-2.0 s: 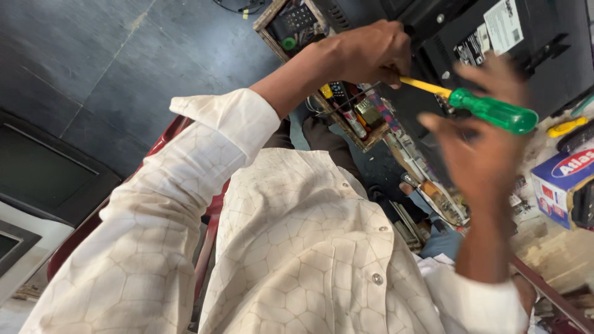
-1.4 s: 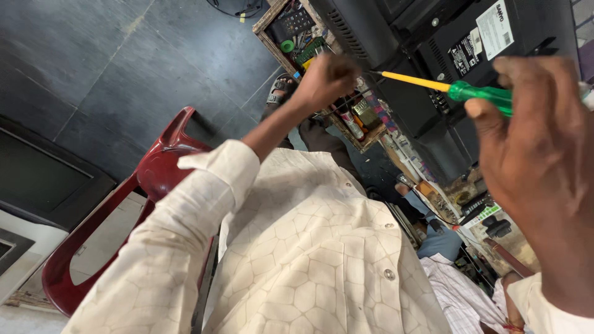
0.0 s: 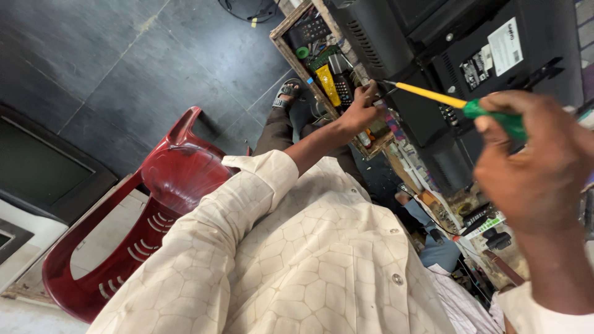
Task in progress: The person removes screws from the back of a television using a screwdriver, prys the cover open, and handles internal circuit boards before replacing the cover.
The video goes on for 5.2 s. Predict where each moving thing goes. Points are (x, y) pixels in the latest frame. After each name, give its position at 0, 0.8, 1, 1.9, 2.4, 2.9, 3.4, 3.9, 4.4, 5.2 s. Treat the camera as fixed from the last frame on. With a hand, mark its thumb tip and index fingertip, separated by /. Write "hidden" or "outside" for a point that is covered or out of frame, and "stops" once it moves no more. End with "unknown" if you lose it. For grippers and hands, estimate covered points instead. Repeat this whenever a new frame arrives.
green-handled screwdriver with yellow shaft: (469, 107) (478, 130) (470, 123) (52, 123) outside outside outside outside outside outside
small thin metal bit: hidden (280, 130) (247, 148) (107, 161) (18, 145) outside hidden hidden hidden hidden
left hand: (384, 109)/(374, 80) (284, 137)/(287, 116) (249, 153)/(251, 134) (112, 156)/(108, 144) (15, 132)/(16, 126) outside unknown
right hand: (489, 110)/(496, 105) (471, 130)/(518, 113) (453, 121)/(481, 105) (32, 122)/(15, 104) outside outside outside outside outside outside

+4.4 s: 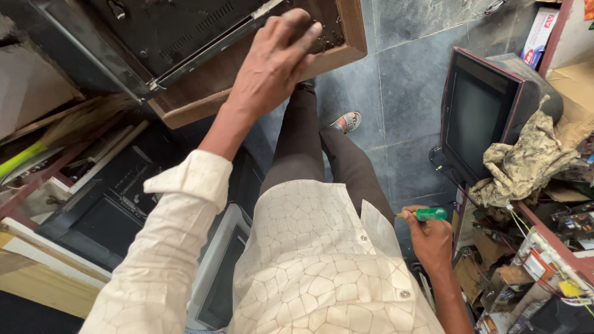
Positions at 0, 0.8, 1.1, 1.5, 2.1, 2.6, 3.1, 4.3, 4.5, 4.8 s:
green-handled screwdriver with yellow shaft: (422, 214) (414, 213) (410, 212) (408, 212) (406, 209) (404, 210) (404, 210) (397, 209) stops
left hand: (309, 57)/(319, 28) (307, 51)/(316, 31) (318, 66)/(328, 43) (309, 49)/(310, 24) (301, 58)/(303, 38) (288, 59)/(284, 57) (299, 36)/(279, 8) (292, 41)/(290, 34) stops
right hand: (405, 211)/(407, 211) (397, 210)/(400, 209) (393, 210)/(395, 208) (392, 210)/(395, 208) (389, 208)/(391, 206) (387, 208)/(390, 206) (387, 208)/(390, 206) (381, 208)/(384, 205) stops

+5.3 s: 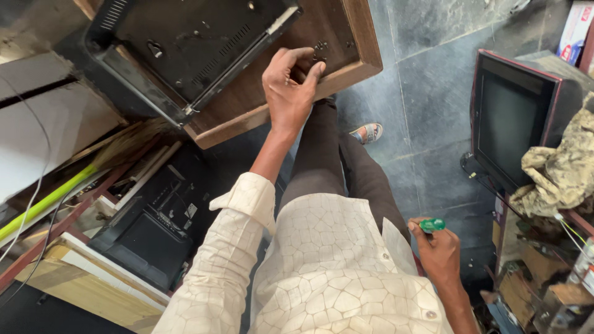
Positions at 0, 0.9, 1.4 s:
green-handled screwdriver with yellow shaft: (428, 225) (440, 225) (472, 268)
left hand: (322, 63)/(312, 53) (298, 69)/(296, 61) (432, 188)/(436, 178)
right hand: (411, 224)/(413, 221) (417, 218)/(418, 215) (451, 253)/(452, 246)

